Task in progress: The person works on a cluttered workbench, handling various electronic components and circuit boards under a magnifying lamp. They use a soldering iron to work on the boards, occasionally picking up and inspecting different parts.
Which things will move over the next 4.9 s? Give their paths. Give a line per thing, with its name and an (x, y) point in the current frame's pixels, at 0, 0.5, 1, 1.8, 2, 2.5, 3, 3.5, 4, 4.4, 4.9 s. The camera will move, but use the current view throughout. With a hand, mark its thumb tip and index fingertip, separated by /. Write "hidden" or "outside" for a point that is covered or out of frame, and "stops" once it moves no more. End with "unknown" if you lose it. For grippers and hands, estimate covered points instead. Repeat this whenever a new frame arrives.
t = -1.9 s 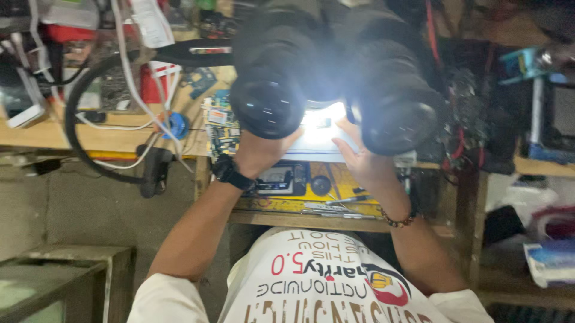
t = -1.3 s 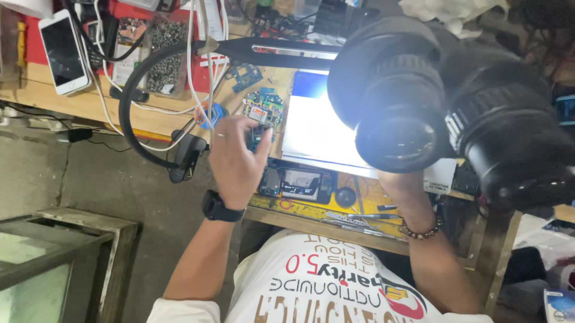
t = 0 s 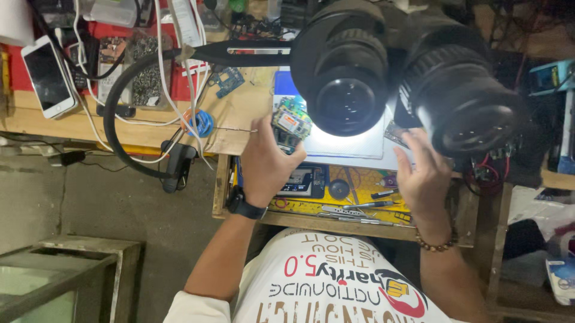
bundle of circuit boards: (290, 124) (307, 144) (304, 148) (306, 138) (308, 139) (310, 148) (310, 158) (303, 164) (310, 172) (322, 198) (314, 180)
left hand: (301, 144)/(274, 114) (325, 144)/(307, 124) (316, 134)/(307, 121) (315, 135)/(302, 122) (315, 142)/(300, 119) (311, 151)/(299, 130) (308, 156)/(299, 136) (290, 156)/(301, 143) (303, 174)/(301, 151) (320, 196)/(323, 175) (314, 183)/(311, 158)
right hand: (394, 146)/(406, 134) (334, 127)/(343, 128) (325, 134)/(337, 132) (320, 145)/(326, 136) (329, 140)/(333, 135) (337, 141)/(336, 136) (338, 150)/(335, 144) (333, 153)/(330, 143) (333, 164)/(336, 153) (330, 154)/(327, 150) (334, 151)/(332, 147)

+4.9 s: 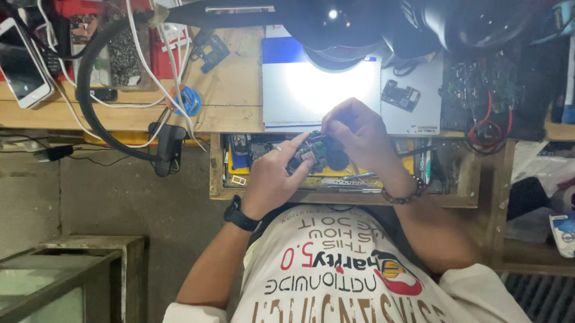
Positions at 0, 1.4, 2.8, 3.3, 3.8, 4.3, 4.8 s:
bundle of circuit boards: (311, 156) (324, 157) (315, 151) (314, 146) (309, 135) (311, 119) (322, 126)
green rubber band: hidden hidden hidden hidden (309, 129) (316, 124) (323, 118)
left hand: (310, 160)/(306, 132) (323, 162)/(314, 137) (308, 148)/(308, 132) (305, 142)/(307, 130) (308, 147)/(298, 122) (304, 127)/(295, 95) (313, 124)/(305, 99)
right hand: (330, 123)/(328, 119) (325, 132)/(320, 124) (367, 148)/(366, 133) (324, 148)/(330, 113) (316, 146)/(322, 140) (313, 129)/(325, 112) (342, 105)/(318, 98)

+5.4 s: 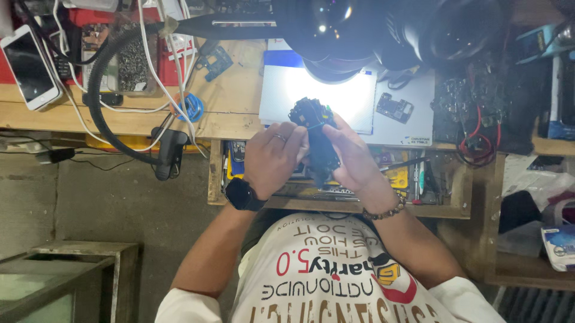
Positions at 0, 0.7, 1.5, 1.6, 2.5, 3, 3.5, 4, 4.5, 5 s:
bundle of circuit boards: (316, 135) (318, 143) (309, 146) (310, 146) (299, 147) (308, 120) (306, 131) (305, 124) stops
white paper sheet: (317, 92) (317, 92) (317, 92) (317, 92) (316, 87) (342, 88) (282, 37) stops
left hand: (305, 145)/(303, 133) (304, 135)/(303, 132) (291, 142)/(289, 124) (287, 152)/(293, 118) (303, 140)/(294, 96) (308, 95)/(300, 70) (308, 109)/(293, 84) (313, 113)/(303, 87) (314, 111)/(300, 90) (313, 116)/(301, 101)
right hand: (328, 126)/(310, 108) (328, 145)/(318, 122) (315, 174)/(315, 138) (315, 173)/(313, 136) (324, 128)/(317, 112) (348, 136)/(335, 124) (331, 104)/(335, 95) (320, 99)/(320, 84) (317, 91)/(322, 78) (353, 94)/(353, 97)

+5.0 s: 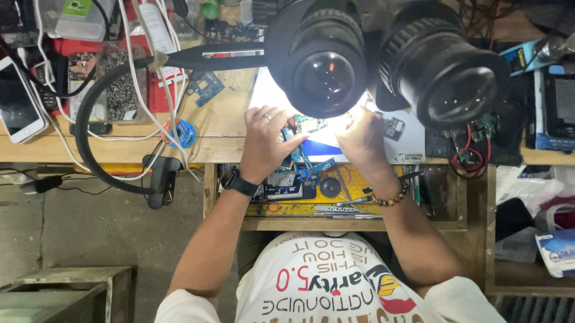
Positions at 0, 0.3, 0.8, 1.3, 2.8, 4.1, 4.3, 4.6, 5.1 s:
bundle of circuit boards: (301, 144) (300, 145) (303, 140) (287, 137) (268, 120) (235, 119) stops
left hand: (306, 136)/(294, 123) (306, 133)/(292, 117) (305, 136)/(295, 113) (291, 137)/(280, 98) (282, 127)/(255, 83) (292, 133)/(294, 124) (304, 118)/(301, 118) (304, 107)/(303, 105) (300, 106)/(298, 101)
right hand: (345, 113)/(345, 115) (343, 129)/(346, 123) (321, 141)/(333, 123) (299, 133)/(302, 111) (336, 119)/(330, 106) (336, 123)/(336, 112) (337, 119)/(335, 112) (335, 112)/(332, 104) (329, 114)/(331, 94)

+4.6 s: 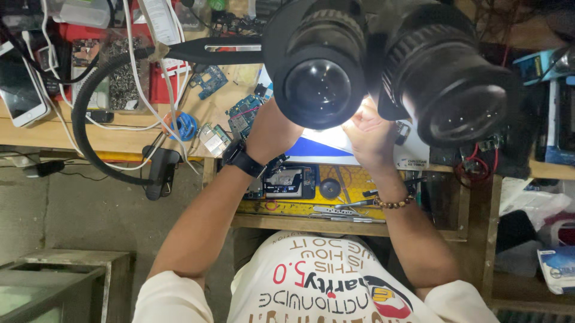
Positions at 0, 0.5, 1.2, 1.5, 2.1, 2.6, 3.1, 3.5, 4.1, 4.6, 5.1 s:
small green circuit board: hidden hidden hidden (312, 132) (314, 132) (314, 128) (317, 129) (314, 132) (314, 133) (317, 127) (319, 121)
left hand: (309, 109)/(308, 108) (305, 108)/(304, 103) (306, 110)/(304, 101) (307, 113)/(306, 102) (310, 118)/(311, 103) (310, 122)/(311, 104) (303, 125)/(307, 104) (301, 126)/(307, 104) (306, 127)/(308, 106) (307, 119)/(305, 109) (306, 126)/(298, 136)
right hand: (340, 117)/(338, 108) (334, 118)/(337, 97) (340, 123)/(335, 115) (338, 125)/(338, 123) (335, 124)/(338, 120) (335, 125)/(340, 119) (330, 122)/(339, 118) (326, 124)/(335, 123) (327, 125)/(336, 120) (339, 120)/(339, 117) (314, 124)/(328, 122)

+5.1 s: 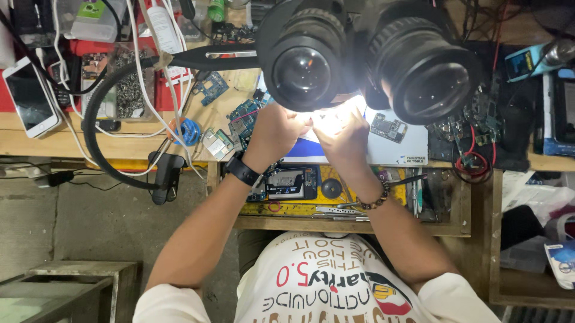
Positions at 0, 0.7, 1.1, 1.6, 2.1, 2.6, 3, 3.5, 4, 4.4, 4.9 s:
small green circuit board: (319, 117) (313, 117) (312, 118) (313, 120) (315, 122) (307, 124) (315, 126) (316, 128) (294, 109) (304, 110) (316, 110)
left hand: (307, 121)/(300, 132) (307, 122)/(304, 121) (309, 122)/(303, 121) (309, 123)/(307, 119) (307, 128)/(305, 125) (300, 125)/(292, 112) (302, 126)/(301, 118) (307, 126)/(307, 122) (298, 114)/(288, 95) (304, 109)/(302, 107) (314, 112)/(310, 104)
right hand: (314, 119)/(328, 117) (312, 122)/(327, 119) (313, 122)/(324, 128) (315, 121)/(324, 124) (309, 125)/(318, 122) (323, 124)/(332, 117) (323, 126)/(329, 112) (324, 125)/(328, 115) (360, 149)/(363, 140) (362, 215)/(360, 211) (336, 225)/(335, 211)

